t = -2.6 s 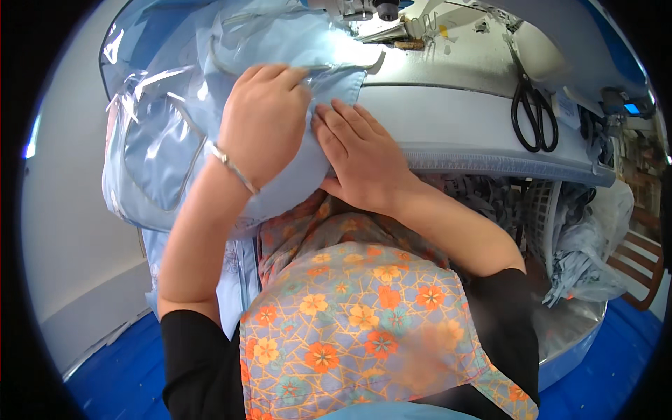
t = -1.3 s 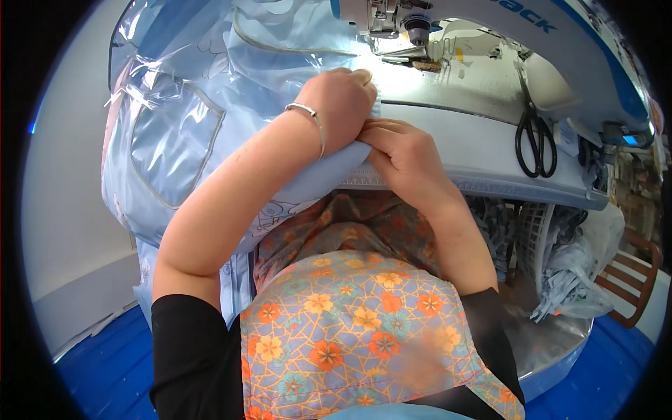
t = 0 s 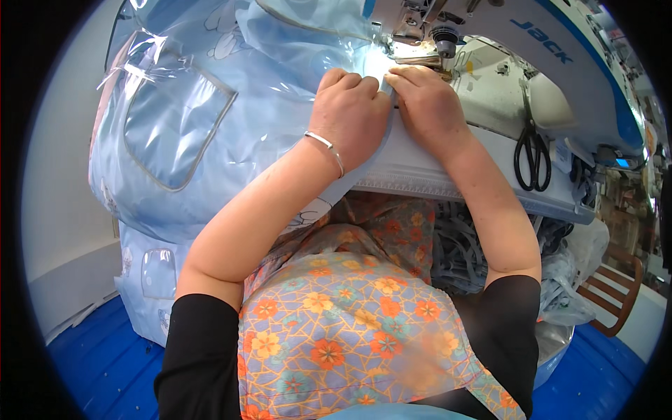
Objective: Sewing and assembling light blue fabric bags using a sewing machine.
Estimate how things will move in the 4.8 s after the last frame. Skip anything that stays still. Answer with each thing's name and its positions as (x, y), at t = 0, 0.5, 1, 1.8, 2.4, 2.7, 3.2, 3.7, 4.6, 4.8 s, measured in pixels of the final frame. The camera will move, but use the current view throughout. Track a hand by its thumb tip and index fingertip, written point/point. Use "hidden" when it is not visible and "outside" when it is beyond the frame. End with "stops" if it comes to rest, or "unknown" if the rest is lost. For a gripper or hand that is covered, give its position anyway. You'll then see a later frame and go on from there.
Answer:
light blue cartoon-print fabric piece with clear plastic layer: (231, 121) (213, 143) (221, 169) (245, 154) (243, 139) (250, 118) (247, 107) (246, 109) (270, 103) (268, 93)
left hand: (378, 108)/(377, 109) (303, 144)/(313, 117) (343, 201)/(349, 191) (342, 186)/(346, 183) (362, 162)/(363, 155) (375, 142)/(376, 136) (348, 147)/(349, 137) (363, 140)/(362, 135) (335, 127)/(364, 100) (328, 118)/(352, 94)
right hand: (402, 92)/(388, 77) (378, 194)/(370, 175) (311, 249)/(306, 234) (344, 196)/(337, 177) (367, 188)/(356, 172) (374, 174)/(363, 158) (367, 176)/(350, 158) (381, 170)/(363, 151) (547, 230)/(549, 228) (554, 237)/(557, 236)

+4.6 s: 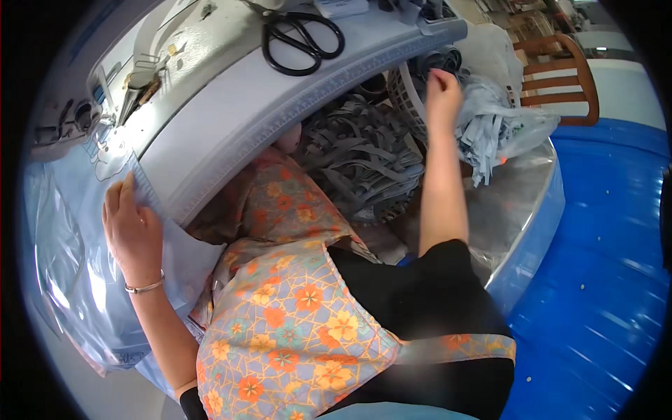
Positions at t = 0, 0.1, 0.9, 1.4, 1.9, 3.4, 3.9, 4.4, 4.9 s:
light blue cartoon-print fabric piece with clear plastic layer: (89, 247) (88, 238) (104, 249) (84, 263) (89, 254) (95, 263) (88, 246) (80, 234) (76, 237)
long grey fabric strap: hidden (451, 79) (153, 104) (120, 194) (90, 213) (83, 200) (74, 175) (70, 165) (64, 164)
left hand: (135, 207)/(131, 170) (131, 204)/(128, 171) (85, 164)/(92, 158) (105, 191)/(113, 184) (119, 158)/(122, 139) (152, 191)/(149, 183) (139, 165)/(134, 144) (150, 184)/(137, 156) (163, 206)/(157, 185)
right hand: (424, 80)/(424, 77) (452, 79)/(455, 76) (144, 160)/(141, 155) (151, 191)/(126, 173) (130, 201)/(119, 180) (192, 217)/(173, 219) (184, 200)/(163, 204) (181, 195)/(157, 196) (180, 203)/(165, 201)

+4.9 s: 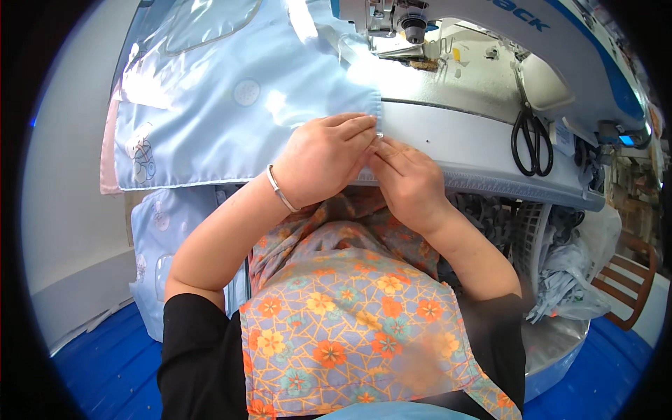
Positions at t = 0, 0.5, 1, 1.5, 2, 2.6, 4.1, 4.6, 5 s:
light blue cartoon-print fabric piece with clear plastic layer: (244, 84) (247, 59) (245, 62) (233, 52) (239, 44) (231, 79) (270, 167) (249, 135) (234, 111)
long grey fabric strap: (302, 19) (312, 18) (319, 27) hidden hidden hidden hidden hidden hidden
left hand: (364, 154)/(374, 135) (355, 117)/(370, 100) (351, 109)/(368, 87) (345, 79)/(359, 66) (154, 116)/(163, 91) (223, 263)/(224, 259) (329, 27)/(327, 23) (152, 112)/(140, 115) (127, 112)/(132, 99)
right hand: (378, 166)/(369, 152) (382, 140)/(368, 121) (400, 105)/(388, 90) (389, 94)/(377, 78) (389, 96)/(378, 79) (313, 171)/(281, 156) (363, 187)/(342, 180) (379, 121)/(354, 111) (384, 110)/(360, 97)

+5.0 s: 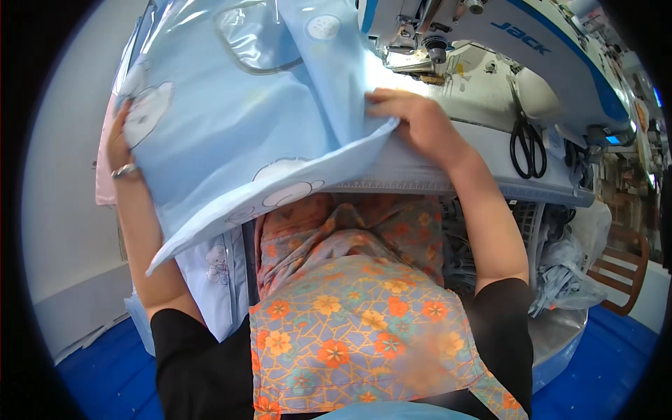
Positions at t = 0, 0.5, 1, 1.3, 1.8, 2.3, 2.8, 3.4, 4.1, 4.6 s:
light blue cartoon-print fabric piece with clear plastic layer: (247, 115) (223, 167) (265, 147) (241, 129) (238, 108) (246, 82) (242, 75) (257, 127) (195, 141) (230, 176)
left hand: (130, 112)/(135, 100) (95, 286)/(91, 271) (217, 190)/(207, 144) (361, 113)/(381, 87) (369, 113)/(378, 96) (229, 160)/(245, 129) (213, 142)/(238, 118) (369, 195)/(380, 172) (339, 84)/(344, 83) (322, 98)/(325, 79)
right hand: (396, 120)/(374, 107) (361, 252)/(349, 242) (364, 225)/(350, 224) (372, 223)/(360, 219) (374, 205)/(359, 195) (389, 138)/(371, 123) (380, 111)/(369, 91) (404, 112)/(388, 96) (362, 162)/(367, 144) (254, 261)/(248, 244)

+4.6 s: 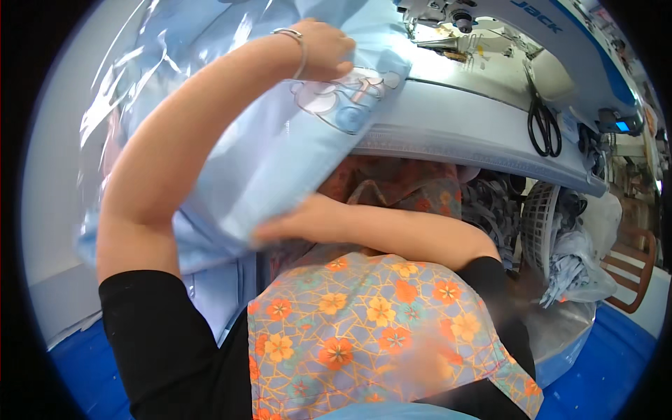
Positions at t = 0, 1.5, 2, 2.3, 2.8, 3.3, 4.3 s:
light blue cartoon-print fabric piece with clear plastic layer: (247, 142) (287, 71) (277, 109) (277, 109) (277, 109) (277, 109) (264, 113)
short grey strap with black buckle: hidden (598, 179) (465, 105) (462, 99) (459, 91) (390, 35) (374, 36)
left hand: (345, 68)/(347, 52) (392, 70)/(399, 54) (464, 104)/(459, 98) (455, 91)/(455, 91) (446, 83)/(449, 91) (364, 35)/(374, 23) (392, 70)/(402, 59)
right hand: (269, 229)/(261, 213) (603, 178)/(601, 175) (475, 133)/(476, 133) (485, 121)/(485, 117) (482, 98)/(482, 97) (424, 56)/(421, 49) (427, 69)/(411, 54)

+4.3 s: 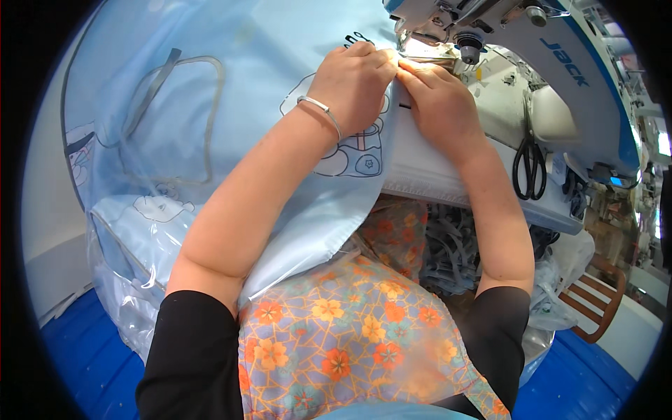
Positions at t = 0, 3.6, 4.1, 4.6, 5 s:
left hand: (376, 84)/(389, 72) (154, 32)/(147, 19) (180, 31)/outside (330, 81)/(354, 60) (65, 200)/(61, 195)
right hand: (415, 88)/(401, 69) (351, 190)/(335, 183) (362, 198)/(336, 192) (382, 152)/(360, 139) (387, 112)/(365, 94)

